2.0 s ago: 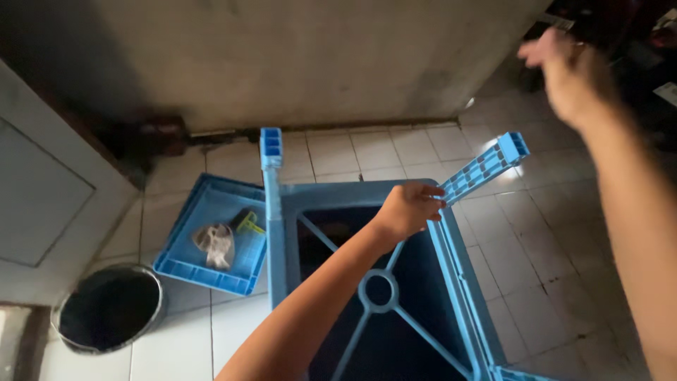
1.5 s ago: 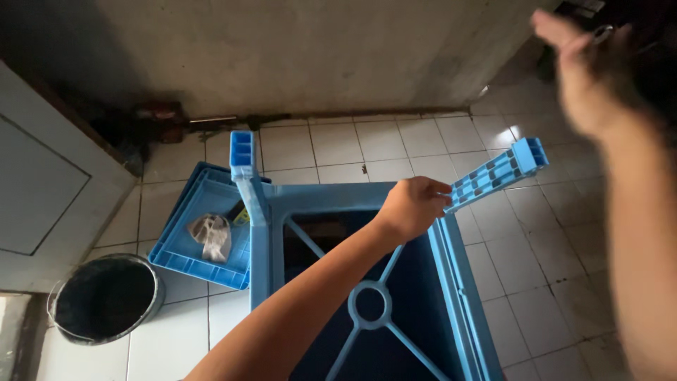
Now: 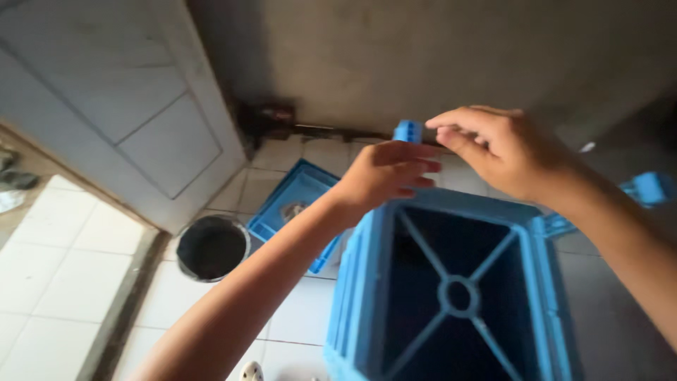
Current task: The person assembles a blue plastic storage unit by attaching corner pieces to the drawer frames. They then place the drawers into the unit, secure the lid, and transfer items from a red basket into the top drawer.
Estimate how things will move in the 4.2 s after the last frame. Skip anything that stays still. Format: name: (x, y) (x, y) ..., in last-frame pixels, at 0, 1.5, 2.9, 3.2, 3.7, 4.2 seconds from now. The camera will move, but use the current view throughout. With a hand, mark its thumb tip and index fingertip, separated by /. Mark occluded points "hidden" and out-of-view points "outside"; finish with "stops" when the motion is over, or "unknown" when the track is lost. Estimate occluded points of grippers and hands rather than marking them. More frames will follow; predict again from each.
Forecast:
blue plastic lid: (296, 210) (296, 210) (308, 219) (326, 213) (337, 206) (334, 181)
blue drawer with patterned front: (286, 180) (286, 180) (265, 247) (293, 232) (279, 212) (256, 215)
beige rag and green brush: (293, 213) (293, 213) (314, 215) (333, 204) (343, 199) (335, 175)
left hand: (419, 163)/(431, 153) (262, 256)/(266, 256) (282, 263)/(281, 266) (280, 257)/(264, 248) (268, 245)/(267, 247) (250, 244)/(256, 234)
right hand: (442, 139)/(432, 123) (312, 257)/(314, 258) (336, 260)/(343, 261) (352, 242)/(357, 243) (355, 244)/(364, 248) (345, 227)/(351, 229)

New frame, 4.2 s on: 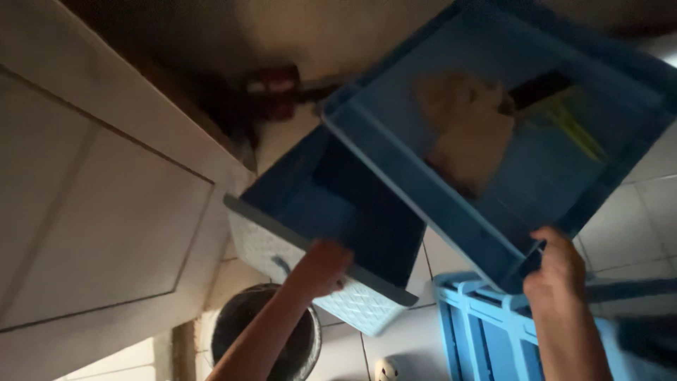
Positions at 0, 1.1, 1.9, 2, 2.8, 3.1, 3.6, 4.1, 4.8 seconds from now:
blue plastic lid: (502, 138) (416, 379) outside outside outside outside outside outside outside
blue drawer with patterned front: (328, 228) outside outside outside outside outside outside outside hidden
beige rag and green brush: (492, 122) outside outside outside outside outside outside outside outside
left hand: (339, 286)/(342, 265) outside outside outside outside outside outside outside unknown
right hand: (537, 230)/(537, 225) outside outside outside outside outside outside outside unknown

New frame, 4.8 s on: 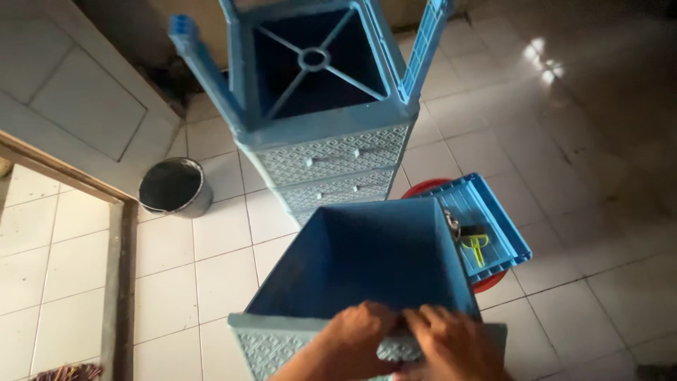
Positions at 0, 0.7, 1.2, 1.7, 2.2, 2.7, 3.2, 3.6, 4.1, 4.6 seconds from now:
blue drawer with patterned front: (365, 275) (375, 207) (350, 123) (365, 123) (326, 77) outside (371, 159) stops
left hand: (400, 366)/(397, 326) outside/(211, 357) (242, 299)/(227, 257) (289, 287)/(284, 248) (245, 186)/(233, 140) (238, 26)/outside (275, 43)/outside (382, 104)/(381, 67) (428, 234)/(426, 224) (410, 269)/(408, 266)
right hand: (395, 370)/(405, 312) outside/(461, 323) (377, 273)/(412, 238) (423, 249)/(454, 212) (368, 131)/(391, 103) (351, 46)/(366, 10) (401, 46)/(419, 8) (482, 124)/(488, 109) (501, 276)/(501, 274) (458, 300)/(463, 298)

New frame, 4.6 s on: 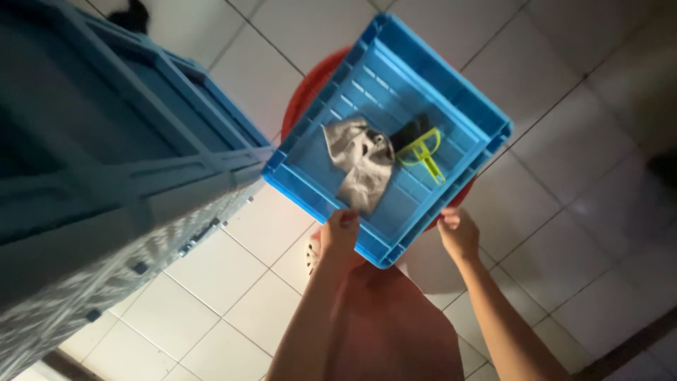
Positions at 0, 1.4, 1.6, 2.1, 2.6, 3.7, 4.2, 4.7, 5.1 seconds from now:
blue plastic lid: (387, 140) (394, 138) (398, 141) (450, 154) (522, 134) hidden hidden hidden hidden
beige rag and green brush: (379, 159) (364, 168) (347, 182) (249, 242) (233, 225) (208, 267) stops
left hand: (356, 219)/(353, 213) (376, 191)/(369, 187) (356, 202)/(352, 195) (261, 254)/(263, 249) (241, 221)/(257, 225) unknown
right hand: (441, 220)/(446, 212) (430, 203)/(459, 197) (434, 210)/(449, 198) (488, 220)/(507, 194) (569, 237)/(596, 218) unknown

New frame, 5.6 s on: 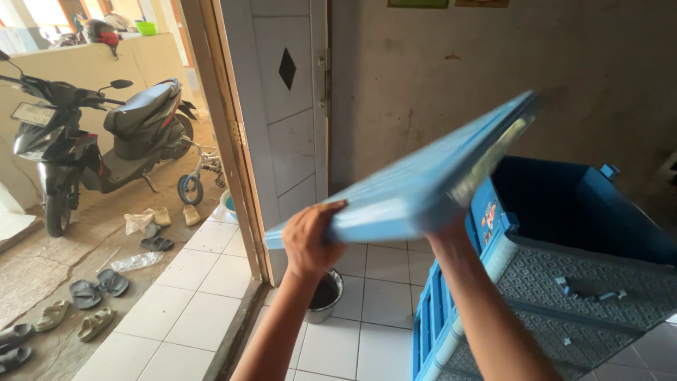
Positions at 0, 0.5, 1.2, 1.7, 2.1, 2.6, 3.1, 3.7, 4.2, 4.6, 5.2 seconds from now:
blue plastic lid: (423, 180) (447, 175) (529, 245) (616, 210) (592, 214) (585, 217) (594, 217) (585, 217) (580, 209) (576, 214) (584, 210)
left hand: (339, 229)/(341, 206) (415, 295)/(414, 262) (438, 256)/(431, 250) (518, 205)/(504, 221) (513, 218)/(494, 225) (509, 218)/(486, 220) (508, 217)/(479, 213) (494, 213)/(484, 227) (493, 209)/(482, 217) (486, 201)/(486, 209) (495, 201)/(481, 208)
right hand: (417, 183)/(429, 155) (545, 189)/(515, 189) (636, 287)/(626, 284) outside (676, 208)/outside (662, 215)/(667, 226) outside (661, 224)/outside outside (633, 306)/(616, 301) (630, 267)/(626, 264)

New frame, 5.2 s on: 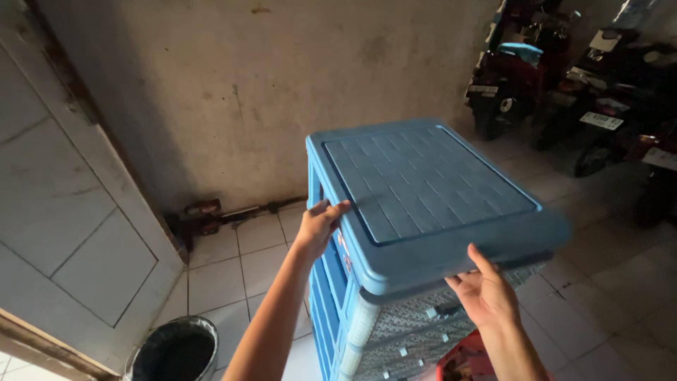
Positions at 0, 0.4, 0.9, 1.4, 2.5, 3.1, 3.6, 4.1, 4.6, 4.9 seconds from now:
blue plastic lid: (425, 193) (424, 188) (419, 194) (430, 163) (418, 164) (388, 155) (402, 176) (397, 189) (395, 193) (391, 198)
left hand: (346, 201)/(334, 211) (342, 201)/(342, 209) (340, 205)/(339, 200) (352, 188)/(348, 171) (273, 178)/(290, 176) (345, 201)/(352, 200) (399, 244)/(392, 241) (423, 250)/(400, 259) (425, 252)/(401, 254) (414, 275)/(421, 269)
right hand: (472, 247)/(466, 236) (471, 229)/(474, 219) (463, 250)/(461, 245) (492, 232)/(491, 220) (565, 91)/(577, 60) (466, 182)/(481, 182) (482, 185)/(489, 196) (475, 186)/(476, 193) (473, 190)/(481, 189) (441, 247)/(427, 202)

